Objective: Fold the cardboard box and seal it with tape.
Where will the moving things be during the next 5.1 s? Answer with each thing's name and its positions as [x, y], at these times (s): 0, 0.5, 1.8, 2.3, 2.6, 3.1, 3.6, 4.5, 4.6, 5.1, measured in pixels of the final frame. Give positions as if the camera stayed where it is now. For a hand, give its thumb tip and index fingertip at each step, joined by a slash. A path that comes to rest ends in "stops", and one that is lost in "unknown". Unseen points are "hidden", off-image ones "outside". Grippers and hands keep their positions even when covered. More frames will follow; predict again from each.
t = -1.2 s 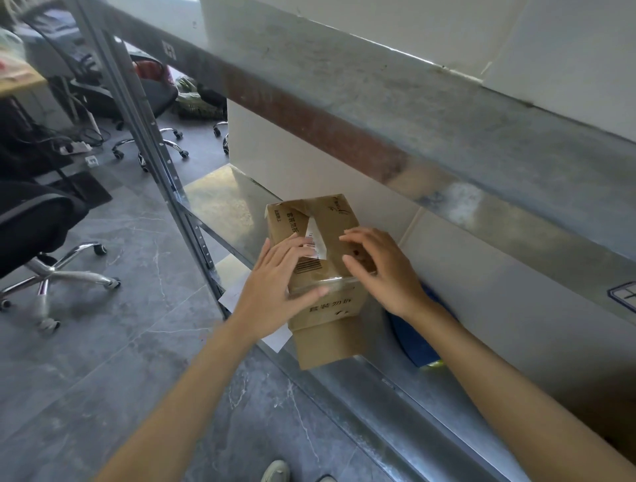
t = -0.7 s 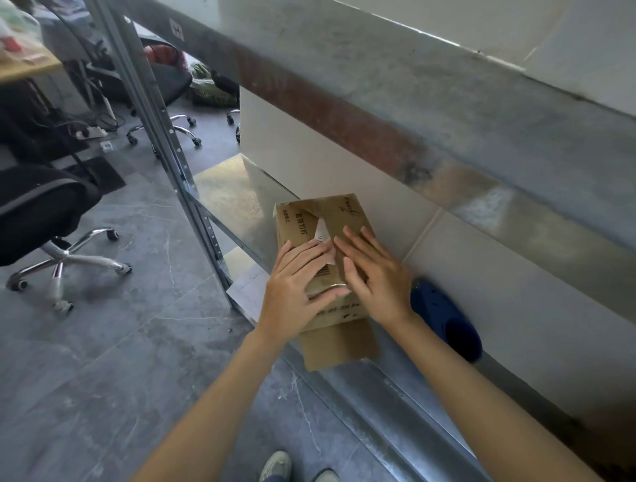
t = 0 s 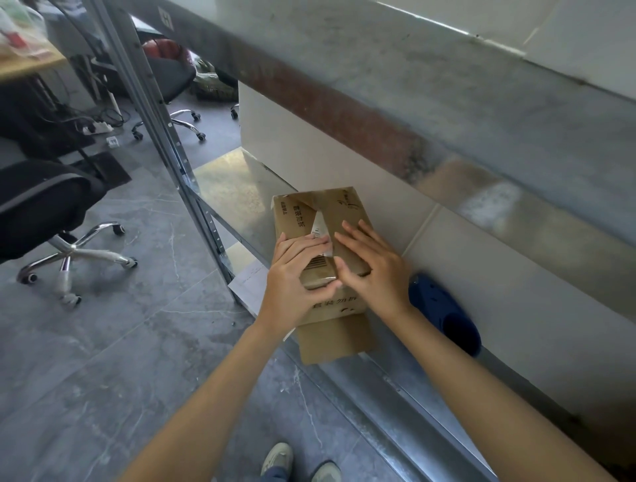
brown P&G cardboard box: [325, 266] [324, 265] [303, 240] [291, 242] [292, 242] [301, 245] [297, 235] [281, 245] [280, 240] [276, 225]
left hand: [340, 278]/[328, 245] [312, 227]/[310, 206] [299, 234]/[301, 191] [272, 256]/[293, 188] [266, 258]/[278, 202] [258, 268]/[254, 227] [246, 267]/[248, 217] [228, 264]/[236, 227] [229, 260]/[237, 220] [244, 225]/[249, 158]
right hand: [337, 255]/[337, 235] [333, 260]/[340, 229] [317, 231]/[357, 217] [316, 238]/[338, 221] [317, 238]/[332, 227] [309, 299]/[355, 267] [314, 286]/[343, 274] [291, 313]/[331, 277] [291, 306]/[327, 270] [313, 254]/[353, 215]

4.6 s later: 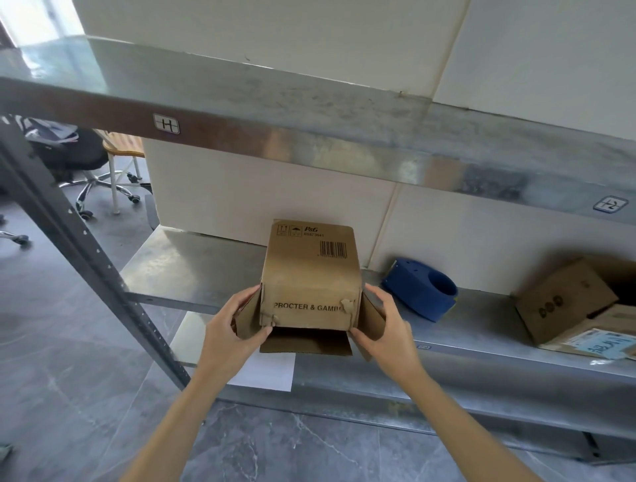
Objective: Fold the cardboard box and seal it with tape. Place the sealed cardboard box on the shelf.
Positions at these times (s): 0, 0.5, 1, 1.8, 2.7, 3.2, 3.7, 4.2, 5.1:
brown P&G cardboard box: [310, 283] [320, 269] [318, 268] [324, 267] [326, 257] [355, 261] [489, 289] [612, 306] [556, 288]
left hand: [269, 328]/[261, 287] [284, 285]/[258, 226] [289, 290]/[264, 232] [308, 315]/[275, 232] [309, 268]/[286, 218] [335, 276]/[310, 214] [474, 287]/[437, 217] [596, 316]/[550, 249] [526, 300]/[510, 244]
right hand: [349, 331]/[364, 284] [361, 275]/[387, 230] [358, 276]/[361, 269] [343, 265]/[368, 212] [356, 267]/[370, 232] [388, 278]/[408, 236] [538, 296]/[544, 256] outside [586, 299]/[609, 266]

